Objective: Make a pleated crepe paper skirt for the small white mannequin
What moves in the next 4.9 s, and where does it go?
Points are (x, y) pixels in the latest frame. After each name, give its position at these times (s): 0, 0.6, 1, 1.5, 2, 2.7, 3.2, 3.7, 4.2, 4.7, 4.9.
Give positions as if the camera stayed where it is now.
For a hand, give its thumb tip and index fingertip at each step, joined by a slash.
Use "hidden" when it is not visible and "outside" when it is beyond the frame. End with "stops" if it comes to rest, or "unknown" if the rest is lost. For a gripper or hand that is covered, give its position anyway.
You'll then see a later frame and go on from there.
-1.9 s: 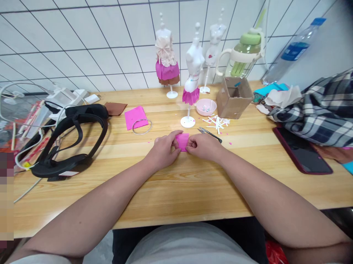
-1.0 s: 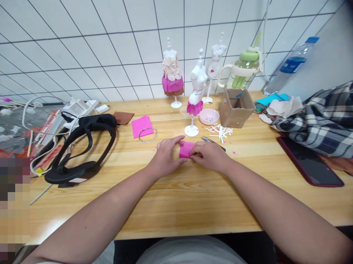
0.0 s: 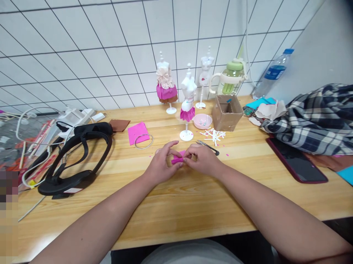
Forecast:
pleated pink crepe paper piece: (179, 158) (185, 166) (187, 169) (183, 165) (182, 165) (181, 165) (181, 165) (183, 160) (181, 170) (182, 174) (181, 174)
left hand: (182, 162)/(179, 144) (184, 170)/(181, 150) (186, 174)/(184, 153) (183, 165)/(178, 148) (184, 165)/(179, 149) (182, 164)/(179, 146) (183, 165)/(179, 146) (177, 159)/(176, 144) (177, 156)/(185, 158) (181, 165)/(182, 162) (178, 164)/(179, 164)
right hand: (185, 159)/(185, 160) (187, 152)/(185, 151) (186, 150)/(186, 153) (185, 159)/(183, 161) (186, 161)/(184, 164) (181, 165)/(183, 162) (182, 165)/(182, 162) (190, 161)/(192, 160) (185, 165)/(188, 164) stops

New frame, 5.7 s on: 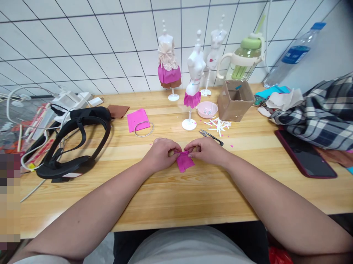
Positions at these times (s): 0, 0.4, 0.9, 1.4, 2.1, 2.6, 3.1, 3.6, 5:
pleated pink crepe paper piece: (185, 161) (185, 161) (188, 160) (190, 159) (185, 145) stops
thin white tape roll: (144, 128) (144, 128) (144, 128) (144, 128) (144, 128) (144, 128) (144, 128) (144, 128) (130, 116)
left hand: (178, 153)/(181, 153) (179, 154)/(182, 154) (180, 155)/(184, 155) (181, 162)/(185, 158) (179, 149)/(177, 139) (185, 158)/(184, 151) (183, 154)/(180, 154) (181, 152)/(179, 153) (129, 119)/(132, 119)
right hand: (189, 154)/(184, 152) (193, 152)/(186, 152) (193, 152)/(187, 151) (190, 148)/(185, 149) (191, 144)/(190, 145) (190, 153)/(187, 150) (190, 151)/(188, 153) (190, 151)/(190, 152) (225, 154)/(217, 151)

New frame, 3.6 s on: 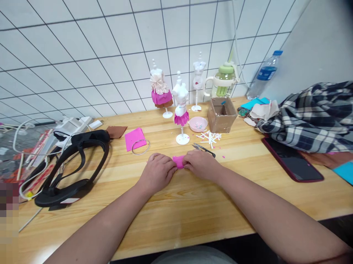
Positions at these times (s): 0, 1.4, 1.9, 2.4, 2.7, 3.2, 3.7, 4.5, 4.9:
thin white tape roll: (140, 147) (127, 138) (123, 139) (131, 137) (137, 139) (145, 143) (148, 146) (161, 161) (161, 162)
white tape backing scrap: hidden (213, 166) (202, 157) (201, 157) (196, 157) (196, 155) (210, 141) hidden hidden
left hand: (176, 167)/(175, 169) (127, 140)/(130, 140) (120, 141)/(123, 139) (131, 143)/(135, 141) (137, 145)/(141, 143) (150, 150)/(152, 147) (153, 154)/(155, 151) (172, 171)/(174, 168) (169, 174)/(174, 168)
right hand: (185, 166)/(185, 167) (218, 166)/(211, 163) (205, 144)/(201, 144) (204, 156)/(202, 153) (203, 154)/(201, 156) (201, 150)/(199, 147) (213, 139)/(209, 136) (172, 168)/(173, 161) (173, 168)/(179, 167)

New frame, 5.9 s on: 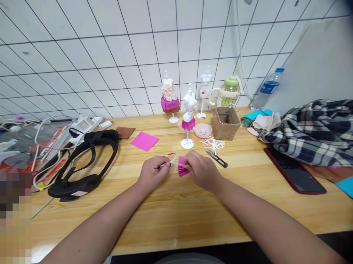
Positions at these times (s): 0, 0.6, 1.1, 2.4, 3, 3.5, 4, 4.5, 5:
thin white tape roll: (167, 159) (151, 148) stops
short double-sided tape strip: (178, 164) (184, 163) (181, 165) (180, 157) (181, 164) (179, 166) (177, 165) (177, 160) (178, 164)
left hand: (168, 162)/(170, 166) (162, 153)/(164, 148) (177, 165)/(177, 166) (179, 167)/(183, 162) (181, 168)/(183, 167) (180, 167)/(179, 168) (175, 165)/(176, 167) (175, 163)/(176, 163) (177, 165)/(177, 166)
right hand: (185, 163)/(185, 168) (189, 160)/(189, 163) (188, 160)/(189, 163) (186, 163)/(183, 162) (185, 163)/(183, 164) (182, 165)/(180, 168) (182, 165)/(176, 165) (183, 166)/(179, 162) (181, 167)/(179, 165)

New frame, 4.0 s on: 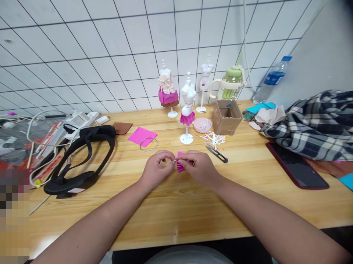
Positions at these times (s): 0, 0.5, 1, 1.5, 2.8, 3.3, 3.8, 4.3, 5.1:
short double-sided tape strip: (175, 161) (176, 156) (176, 160) (182, 159) (176, 165) (175, 164) (175, 162) (182, 170) hidden
left hand: (173, 161)/(174, 163) (173, 159)/(175, 159) (176, 162)/(175, 162) (178, 168)/(176, 169) (168, 168)/(168, 166) (167, 168)/(169, 166) (168, 166)/(169, 165) (174, 173)/(175, 174) (168, 152)/(164, 155)
right hand: (180, 161)/(174, 161) (181, 162)/(177, 158) (180, 163)/(177, 161) (190, 156)/(189, 157) (178, 167)/(176, 162) (182, 164)/(180, 163) (182, 163)/(178, 164) (189, 165)/(195, 167) (210, 146)/(210, 144)

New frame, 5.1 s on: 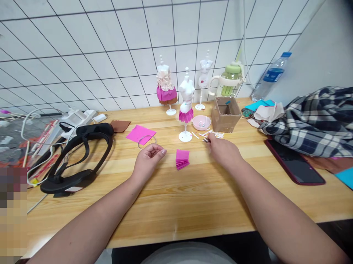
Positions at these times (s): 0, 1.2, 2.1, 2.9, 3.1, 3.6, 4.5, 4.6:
black thread snips: hidden (218, 133) (184, 164) (185, 166) (185, 164) (186, 164) (204, 146) (204, 147)
left hand: (166, 150)/(163, 153) (168, 152)/(166, 153) (170, 152)/(168, 156) (170, 153)/(167, 156) (171, 153)/(169, 156) (173, 154)/(169, 157) (170, 153)/(166, 142) (170, 153)/(163, 139)
right hand: (209, 143)/(209, 142) (216, 134)/(211, 135) (179, 163)/(178, 164) (177, 163)/(178, 166) (178, 160)/(178, 164) (178, 162)/(180, 165) (202, 149)/(207, 146) (204, 151)/(208, 147)

